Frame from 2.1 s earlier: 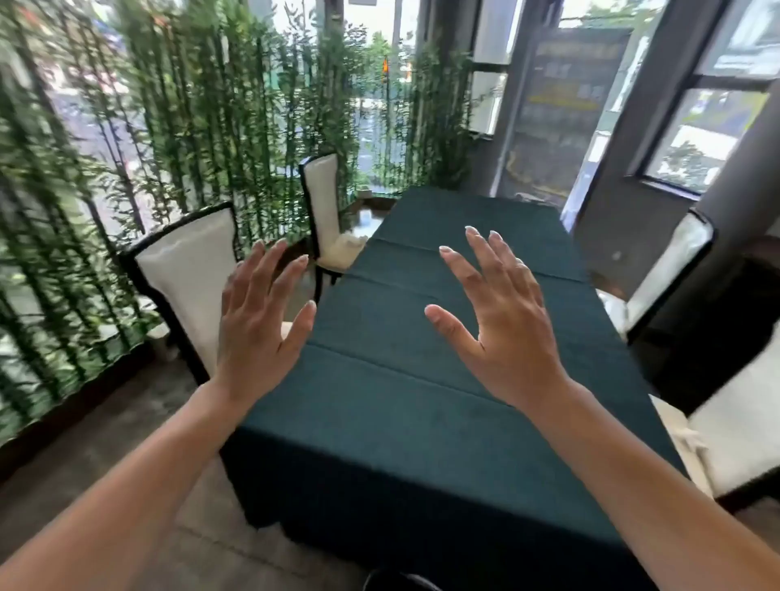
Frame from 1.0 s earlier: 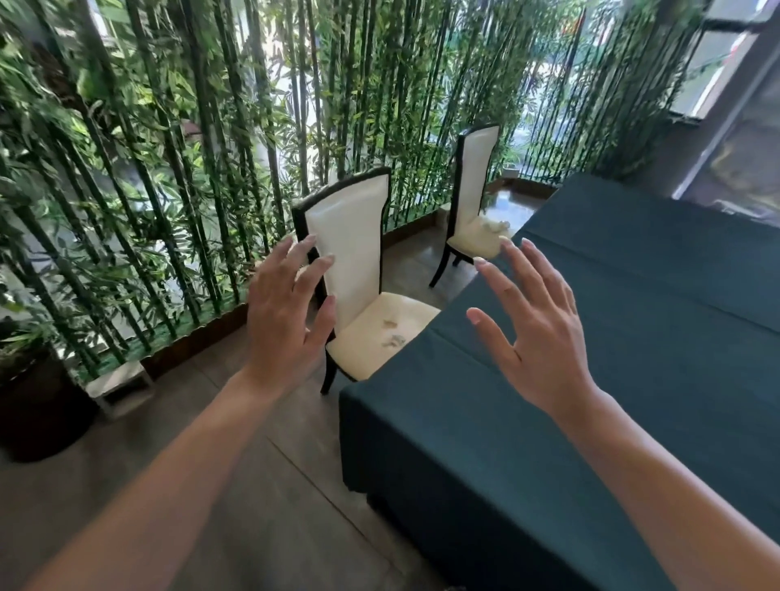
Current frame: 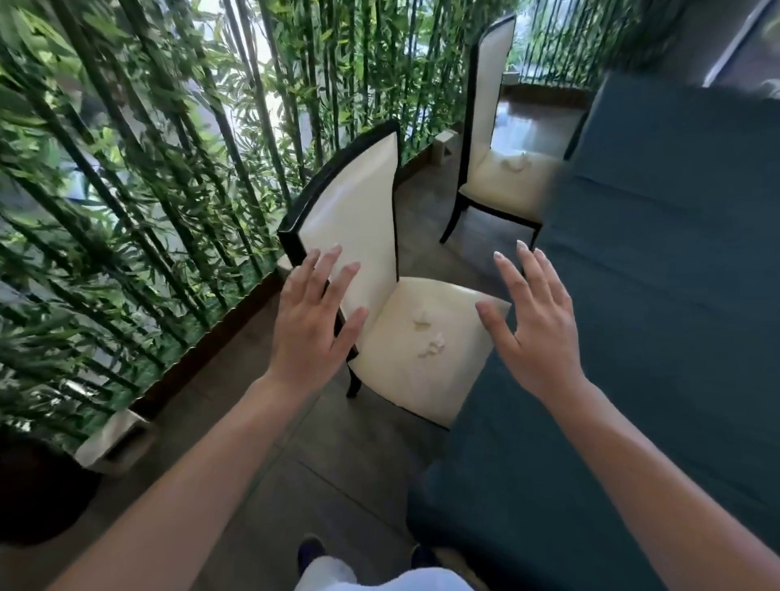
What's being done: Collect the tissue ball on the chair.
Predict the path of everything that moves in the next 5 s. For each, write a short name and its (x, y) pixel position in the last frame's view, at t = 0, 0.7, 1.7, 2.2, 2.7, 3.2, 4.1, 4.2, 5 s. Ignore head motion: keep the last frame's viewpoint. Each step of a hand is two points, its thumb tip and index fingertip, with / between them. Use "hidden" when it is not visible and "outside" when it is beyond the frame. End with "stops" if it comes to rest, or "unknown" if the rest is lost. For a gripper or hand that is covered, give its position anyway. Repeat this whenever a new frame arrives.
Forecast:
crumpled white tissue ball: (422, 319) (422, 319) (422, 319) (422, 319) (418, 319) (411, 312) (426, 312) (433, 305) (434, 250)
crumpled white tissue ball: (433, 346) (433, 346) (433, 346) (433, 346) (426, 346) (422, 350) (457, 340) (466, 333) (490, 275)
left hand: (360, 300)/(350, 263) (363, 257)/(370, 233) (423, 293)/(424, 286) (429, 310)/(431, 305) (415, 319)/(421, 314) (410, 312)/(416, 317) (437, 299)/(438, 305) (446, 293)/(445, 297) (443, 221)/(452, 237)
right hand: (485, 299)/(501, 255) (435, 299)/(468, 275) (458, 309)/(477, 306) (431, 334)/(449, 330) (422, 347)/(436, 340) (427, 350)/(430, 350) (460, 333)/(457, 332) (462, 325)/(464, 325) (484, 261)/(486, 254)

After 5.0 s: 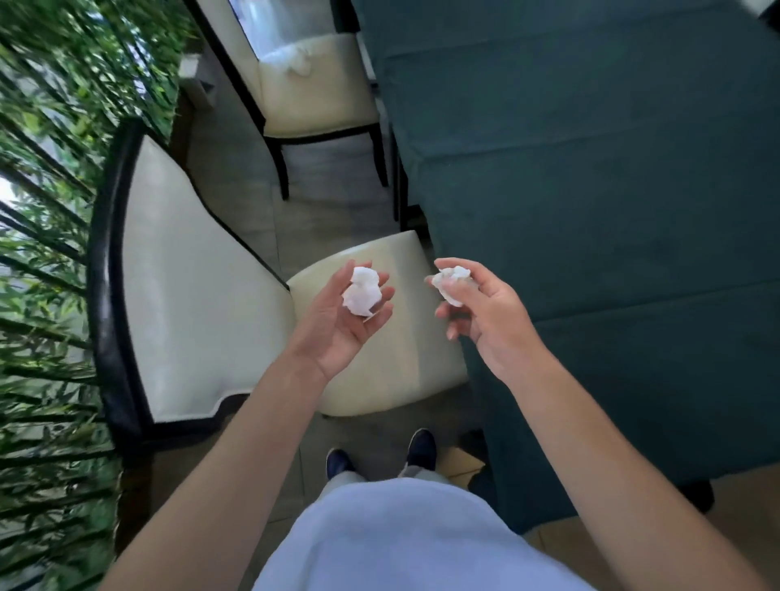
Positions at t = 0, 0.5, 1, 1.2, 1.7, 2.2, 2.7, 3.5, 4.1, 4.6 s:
crumpled white tissue ball: (362, 292) (171, 380) (63, 365) (13, 333) outside outside (19, 67) outside outside outside
crumpled white tissue ball: (452, 284) (293, 339) (216, 323) (179, 285) (81, 205) (83, 119) (108, 46) outside outside outside
left hand: (357, 259)/(375, 266) (143, 387)/(146, 357) (34, 370)/(38, 355) outside outside outside outside outside outside outside
right hand: (443, 280)/(436, 268) (269, 346)/(257, 323) (177, 337)/(166, 316) (144, 303)/(134, 276) (45, 210)/(42, 176) (49, 121)/(52, 87) (75, 43)/(86, 17) outside outside outside

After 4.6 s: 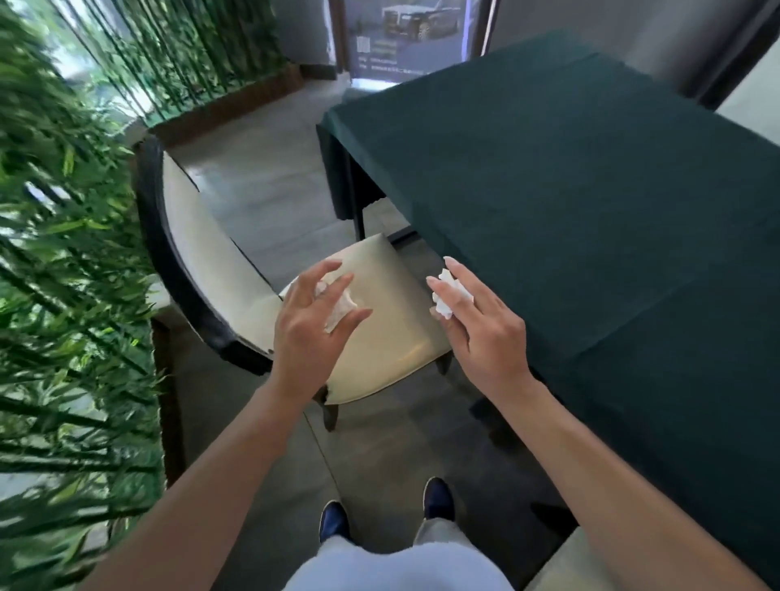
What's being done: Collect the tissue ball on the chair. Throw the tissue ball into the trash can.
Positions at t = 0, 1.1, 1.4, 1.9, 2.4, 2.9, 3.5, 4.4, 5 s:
crumpled white tissue ball: (336, 307) (337, 286) (333, 282) (332, 304) hidden hidden hidden hidden hidden
crumpled white tissue ball: (448, 294) (369, 251) (356, 253) (345, 267) hidden hidden hidden hidden hidden
crumpled white tissue ball: (345, 305) (345, 305) (345, 305) (345, 305) (345, 305) (345, 306) (335, 301) (315, 247) (286, 177)
crumpled white tissue ball: (343, 286) (343, 286) (343, 286) (343, 286) (343, 286) (340, 286) (343, 279) (345, 222) (335, 161)
left hand: (365, 305)/(345, 275) (350, 284)/(336, 274) (345, 279)/(334, 274) (341, 300)/(332, 300) (342, 304)/(330, 303) (353, 311)/(336, 302) (334, 309)/(332, 300) (317, 248)/(312, 242) (298, 181)/(285, 174)
right hand: (441, 301)/(435, 277) (367, 257)/(363, 246) (354, 256)/(351, 250) (344, 270)/(339, 266) (342, 288)/(334, 282) (350, 293)/(337, 285) (353, 278)/(346, 276) (340, 237)/(335, 223) (336, 174)/(326, 157)

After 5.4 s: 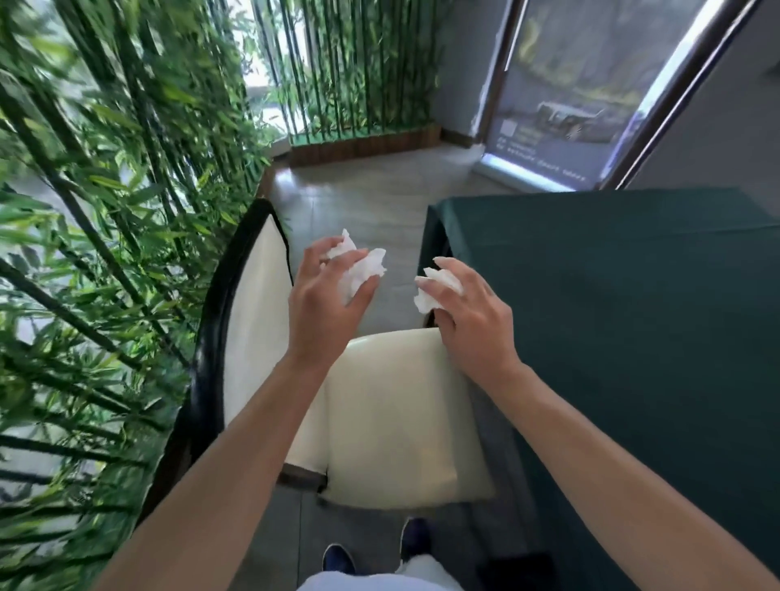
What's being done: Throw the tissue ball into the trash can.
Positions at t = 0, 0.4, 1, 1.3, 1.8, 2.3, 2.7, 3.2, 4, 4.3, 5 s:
crumpled white tissue ball: (358, 266) (329, 320) (181, 307) (178, 277) (231, 201) (226, 156) (275, 122) (331, 84) (350, 75) (354, 83) (407, 86)
crumpled white tissue ball: (436, 289) (442, 316) (307, 308) (270, 285) (306, 217) (284, 184) (326, 139) (364, 108) (365, 86) (376, 98) (419, 107)
left hand: (372, 278)/(360, 258) (337, 328)/(327, 303) (210, 313)/(199, 285) (205, 285)/(195, 257) (247, 214)/(243, 194) (239, 169)/(239, 152) (287, 134)/(288, 119) (339, 95)/(342, 84) (356, 85)/(361, 76) (360, 92)/(364, 82) (411, 98)/(417, 88)
right hand: (444, 299)/(423, 280) (444, 319)/(422, 298) (322, 316)/(317, 280) (293, 297)/(290, 261) (319, 242)/(323, 208) (308, 213)/(311, 184) (340, 167)/(347, 141) (372, 136)/(382, 115) (375, 116)/(387, 94) (387, 125)/(399, 103) (425, 134)/(441, 118)

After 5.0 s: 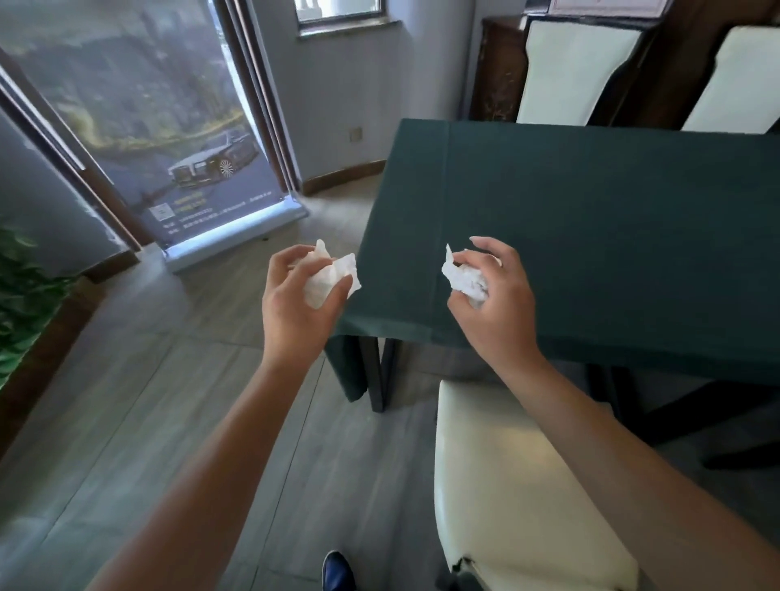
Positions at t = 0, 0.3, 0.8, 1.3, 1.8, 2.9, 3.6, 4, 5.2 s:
crumpled white tissue ball: (330, 275) (265, 247) (229, 199) (234, 147) (232, 88) (326, 27) (367, 2) outside outside
crumpled white tissue ball: (466, 278) (394, 249) (336, 201) (331, 141) (302, 102) (367, 36) (398, 11) outside (502, 11)
left hand: (344, 280)/(330, 265) (275, 253)/(264, 237) (241, 207)/(230, 191) (242, 151)/(231, 140) (238, 92)/(234, 85) (329, 30)/(328, 22) (369, 4)/outside outside outside
right hand: (461, 293)/(453, 261) (391, 267)/(384, 235) (334, 217)/(329, 187) (330, 155)/(322, 126) (300, 113)/(296, 89) (363, 43)/(368, 23) (394, 16)/(402, 0) (425, 6)/outside (496, 17)/(508, 4)

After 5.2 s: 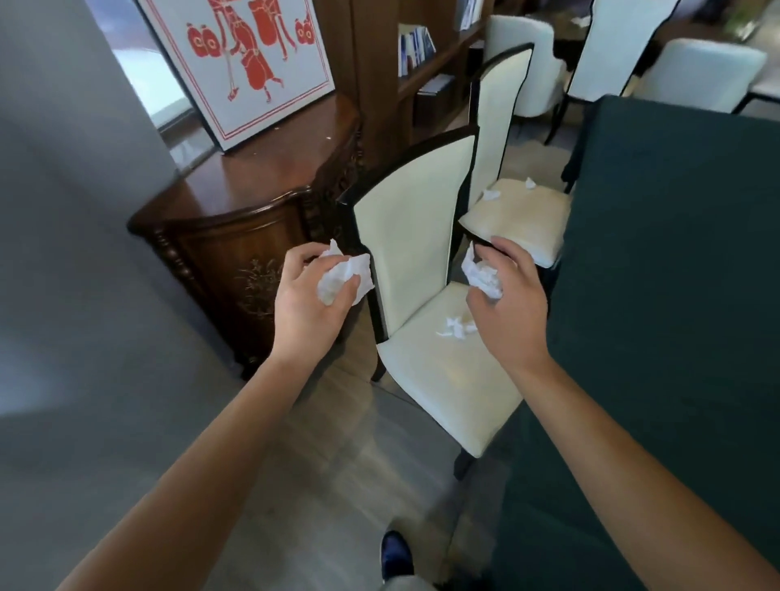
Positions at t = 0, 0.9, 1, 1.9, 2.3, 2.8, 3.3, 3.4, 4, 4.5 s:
crumpled white tissue ball: (345, 277) (415, 189) (429, 185) (451, 190) (450, 221) (446, 274) (446, 298) (447, 303) (450, 310) (441, 311)
crumpled white tissue ball: (481, 274) (545, 220) (559, 212) (541, 194) (528, 229) (529, 285) (500, 321) (493, 323) (471, 322) (466, 328)
left hand: (353, 276)/(342, 260) (420, 188)/(420, 178) (434, 184)/(434, 174) (453, 191)/(452, 185) (453, 221)/(451, 217) (452, 273)/(447, 271) (451, 299)/(447, 297) (453, 305)/(449, 303) (454, 320)/(457, 313) (444, 312)/(443, 310)
right hand: (480, 293)/(477, 251) (534, 236)/(551, 201) (549, 227)/(566, 192) (537, 205)/(537, 182) (526, 239)/(528, 221) (525, 290)/(528, 281) (497, 324)/(501, 318) (490, 327)/(494, 321) (468, 324)/(475, 317) (471, 333)/(470, 327)

